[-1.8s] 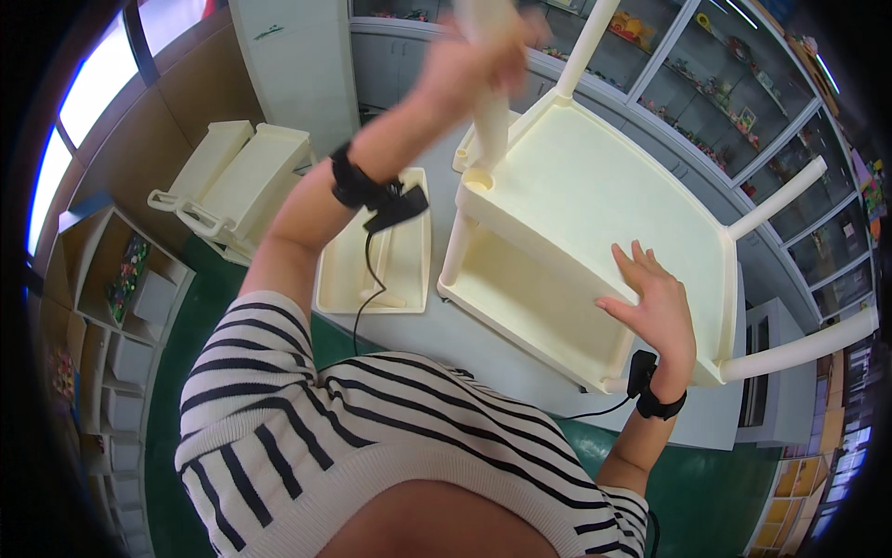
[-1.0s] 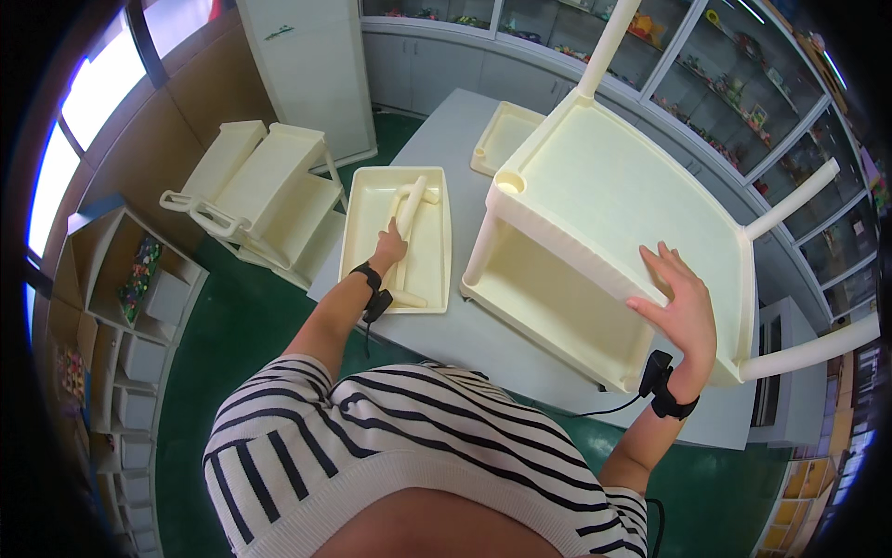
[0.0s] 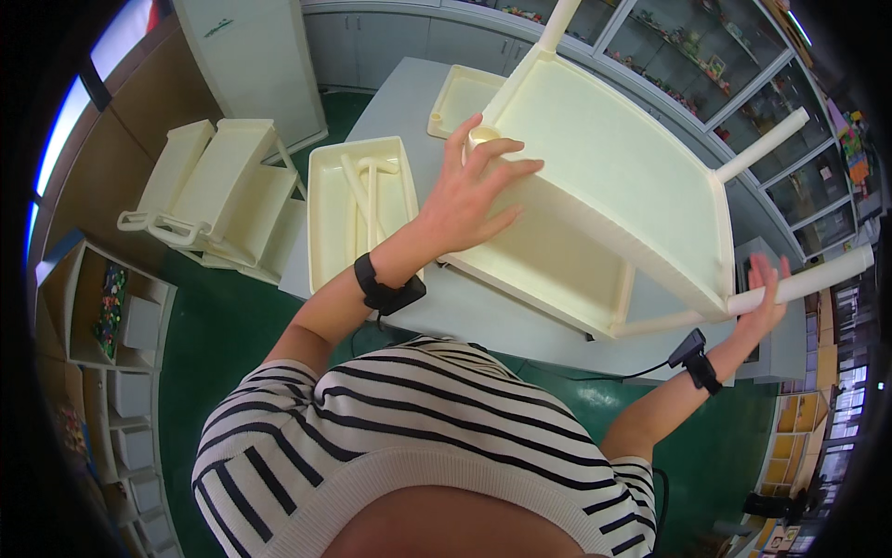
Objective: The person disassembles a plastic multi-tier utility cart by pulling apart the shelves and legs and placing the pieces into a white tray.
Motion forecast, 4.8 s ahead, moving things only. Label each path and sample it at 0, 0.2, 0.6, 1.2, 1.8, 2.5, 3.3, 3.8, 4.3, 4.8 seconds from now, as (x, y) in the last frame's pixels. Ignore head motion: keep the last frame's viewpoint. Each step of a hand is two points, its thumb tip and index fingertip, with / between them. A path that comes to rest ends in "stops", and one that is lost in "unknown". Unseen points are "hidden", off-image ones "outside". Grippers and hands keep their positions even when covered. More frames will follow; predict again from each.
cream plastic leg tube: (804, 282) (804, 279) (823, 307) (811, 424) (787, 296) (586, 38) outside outside outside outside
cream plastic leg tube: (762, 146) (764, 146) (787, 150) (818, 300) (815, 385) (788, 311) (760, 221) (763, 240) (757, 227) (757, 227)
cream plastic leg tube: (562, 17) (563, 21) outside (689, 53) (781, 159) (803, 205) (801, 195) (798, 188) hidden hidden
cream plastic cart shelf: (613, 174) (613, 169) (604, 163) (660, 245) (702, 239) (647, 208) (630, 172) (625, 171) (618, 169) (610, 166)
wheeled cart base with four legs: (544, 265) (543, 261) (520, 256) (560, 288) (592, 277) (549, 275) (527, 246) (520, 243) (508, 249) (508, 249)
left hand: (514, 206)/(534, 165) (509, 180)/(527, 149) (475, 134)/(479, 119) (537, 201)/(543, 145) (582, 304)/(608, 273) (532, 161)/(525, 148) (554, 62)/(545, 65) (552, 48)/(533, 56) (542, 44)/(524, 50) (534, 35)/(519, 44)
right hand: (780, 277)/(783, 272) (765, 286)/(755, 285) (754, 317)/(751, 319) (750, 406)/(750, 398) (704, 298)/(725, 295) (737, 459)/(760, 424) (663, 272)/(656, 245) (664, 279)/(652, 251) (658, 279)/(647, 247) (650, 278)/(643, 245)

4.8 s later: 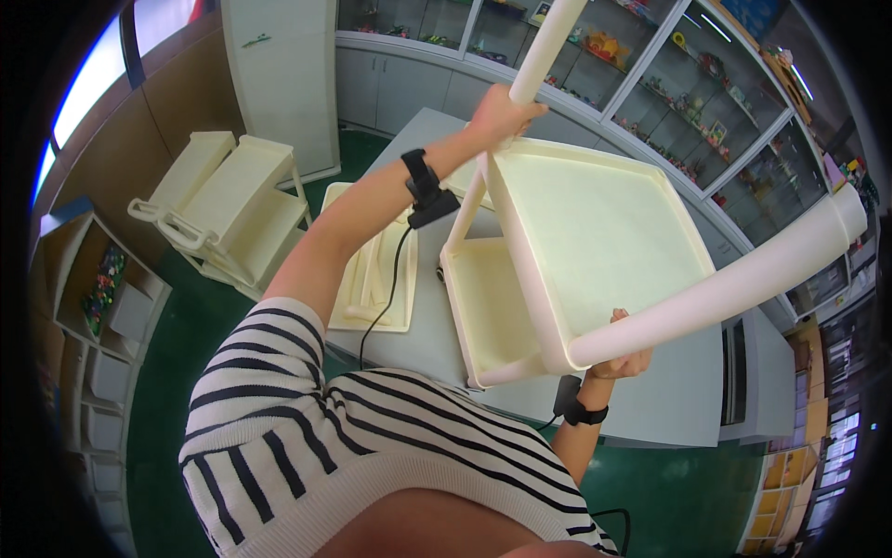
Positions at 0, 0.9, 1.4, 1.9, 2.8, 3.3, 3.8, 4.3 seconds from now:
cream plastic leg tube: (541, 56) (368, 231) (354, 236) (349, 235) hidden hidden hidden hidden
cream plastic leg tube: (725, 293) (723, 291) (720, 281) (687, 228) (639, 175) (605, 147) (447, 33) (362, 240)
cream plastic leg tube: hidden hidden hidden (787, 300) (787, 344) stops
cream plastic cart shelf: (596, 237) (594, 239) (593, 236) (624, 236) (642, 250) (629, 265) (618, 248) (621, 247)
wheeled cart base with four legs: (491, 307) (494, 309) (499, 313) (537, 316) (554, 345) stops
left hand: (540, 106)/(526, 114) (367, 269)/(356, 241) (358, 271)/(342, 246) (362, 276)/(364, 252) (597, 262)/(572, 260) (561, 231)/(528, 229) (442, 20)/(453, 40) (354, 278)/(361, 249)
right hand: (624, 343)/(621, 312) (622, 346)/(617, 319) (625, 344)/(620, 316) (615, 324)/(611, 307) (550, 294)/(582, 258) (513, 280)/(552, 242) (512, 265)/(554, 236) (513, 270)/(553, 243)

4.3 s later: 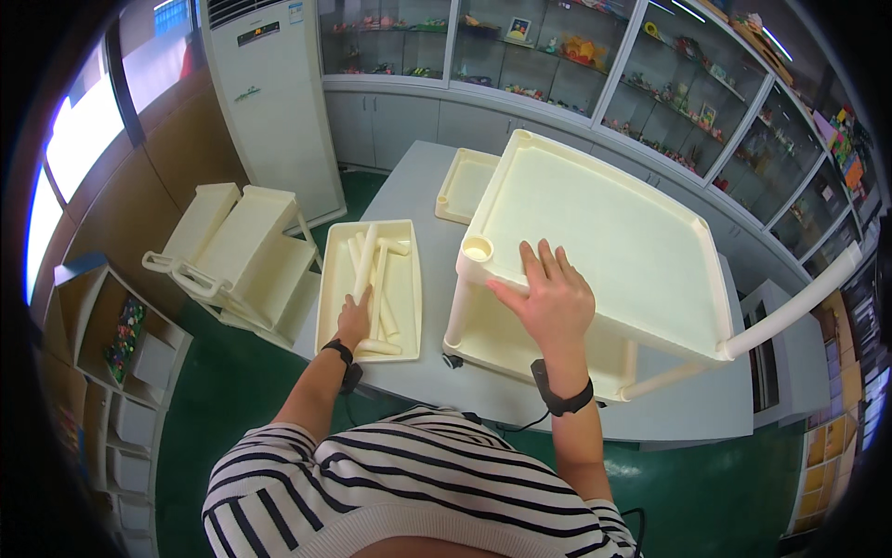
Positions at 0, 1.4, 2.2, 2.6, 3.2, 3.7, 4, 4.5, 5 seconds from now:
cream plastic leg tube: (796, 306) (792, 299) (794, 292) (797, 281) (805, 304) (570, 205) (307, 164) (360, 266) (363, 275)
cream plastic cart shelf: (602, 240) (588, 225) (577, 228) (592, 228) (586, 226) (566, 230) (566, 230) (566, 230) (572, 226)
left hand: (361, 312)/(365, 283) (568, 285)/(573, 251) (557, 280)/(582, 255) (566, 285)/(589, 260) (573, 279)/(587, 259) (581, 325)/(600, 279) (336, 191)/(340, 178) (360, 313)/(368, 285) (478, 266)/(489, 257)
right hand: (494, 280)/(530, 248) (734, 322)/(751, 329) (740, 300)/(741, 313) (740, 311)/(748, 318) (767, 297)/(763, 313) (561, 343)/(578, 292) (557, 313)/(575, 258) (578, 306)/(593, 281) (521, 320)/(521, 314)

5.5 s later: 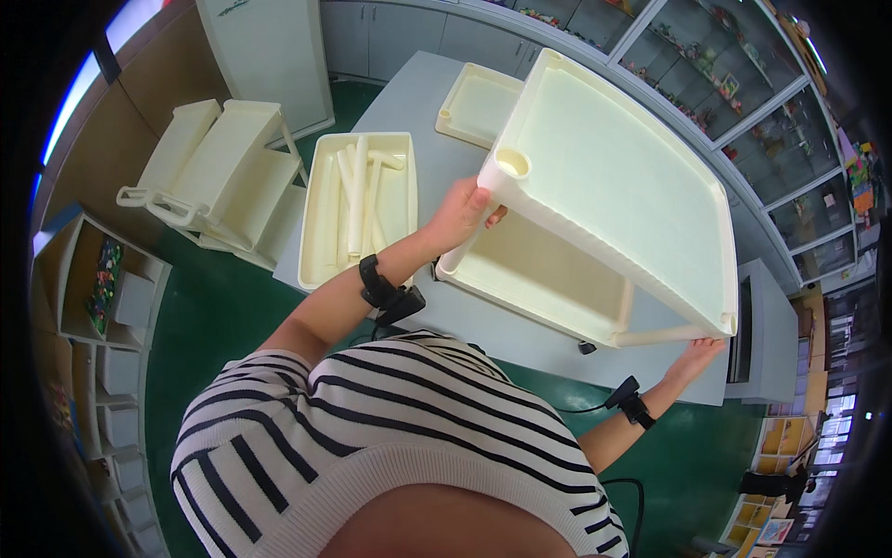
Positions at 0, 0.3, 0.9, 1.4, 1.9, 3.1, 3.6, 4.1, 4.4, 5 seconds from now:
cream plastic cart shelf: (620, 188) (617, 184) (623, 196) (621, 193) (659, 211) (609, 225) (591, 197) (630, 202) (632, 201) (632, 194)
wheeled cart base with four legs: (537, 272) (535, 271) (535, 279) (539, 287) (550, 261) (527, 338) (550, 340) (535, 259) (543, 245) (552, 243)
left hand: (484, 189)/(506, 201) (478, 167)/(489, 204) (474, 166)/(489, 201) (500, 197)/(513, 225) (585, 283)/(580, 284) (541, 315)/(568, 284) (515, 405)/(544, 393) (605, 326)/(624, 290) (622, 348)/(630, 304) (660, 340)/(656, 301)
right hand: (722, 344)/(725, 333) (729, 333)/(723, 309) (725, 338)/(717, 308) (735, 336)/(725, 308) (545, 307)/(573, 277) (588, 403)/(594, 393) (631, 340)/(641, 318) (691, 297)/(694, 295) (651, 345)/(651, 326) (671, 375)/(636, 330)

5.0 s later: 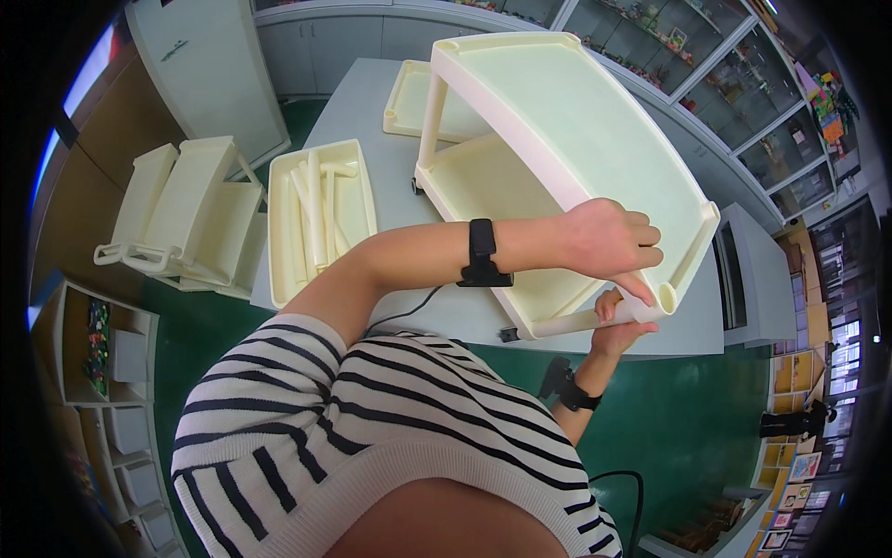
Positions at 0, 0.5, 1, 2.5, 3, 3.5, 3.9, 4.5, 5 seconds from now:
cream plastic cart shelf: (585, 153) (631, 159) (614, 156) (658, 167) (683, 115) (636, 135) (582, 124) (570, 128) (578, 127)
wheeled cart base with four legs: (509, 216) (544, 226) (526, 234) (546, 237) (547, 242) (523, 236) (488, 227) (492, 225) (501, 228)
left hand: (642, 296)/(631, 257) (526, 126)/(519, 99) (501, 146)/(501, 120) (642, 152)/(617, 141) (672, 58)/(653, 64) (584, 83)/(577, 83) (478, 73)/(476, 77) (424, 59)/(424, 75) (415, 60)/(416, 76)
right hand: (662, 332)/(618, 292) (727, 309)/(691, 294) (721, 319)/(708, 286) (541, 233)/(534, 211) (523, 231)/(518, 215) (705, 260)/(728, 270) (698, 268)/(689, 248) (692, 228)/(682, 219) (687, 219)/(674, 212)

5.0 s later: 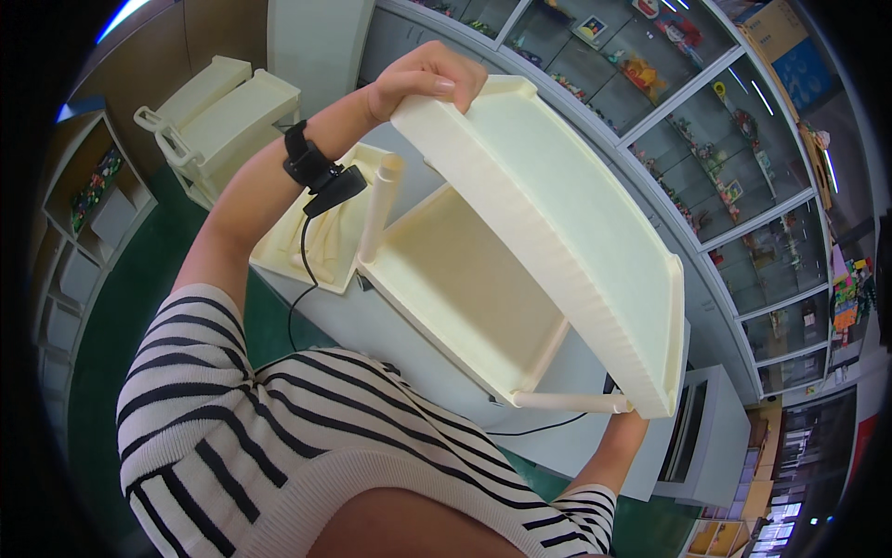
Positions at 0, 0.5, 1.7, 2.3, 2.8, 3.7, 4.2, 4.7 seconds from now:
cream plastic cart shelf: (571, 223) (576, 230) (587, 229) (674, 182) (597, 40) (411, 59) (484, 103) (464, 138)
wheeled cart base with four legs: (467, 293) (473, 298) (464, 294) (459, 300) (460, 300) (417, 212) (493, 278) (504, 295)
left hand: (445, 97)/(446, 115) (442, 91)/(437, 115) (479, 77)/(483, 108) (669, 22)/(655, 56) outside (362, 20)/(363, 28) (446, 82)/(445, 85) (391, 147)/(398, 137)
right hand: (661, 362)/(652, 350) (659, 356)/(647, 347) (662, 342)/(645, 338) (676, 274)/(657, 272) (680, 282)/(656, 278) (668, 420)/(647, 409) (659, 475)/(645, 474) (661, 485)/(651, 479)

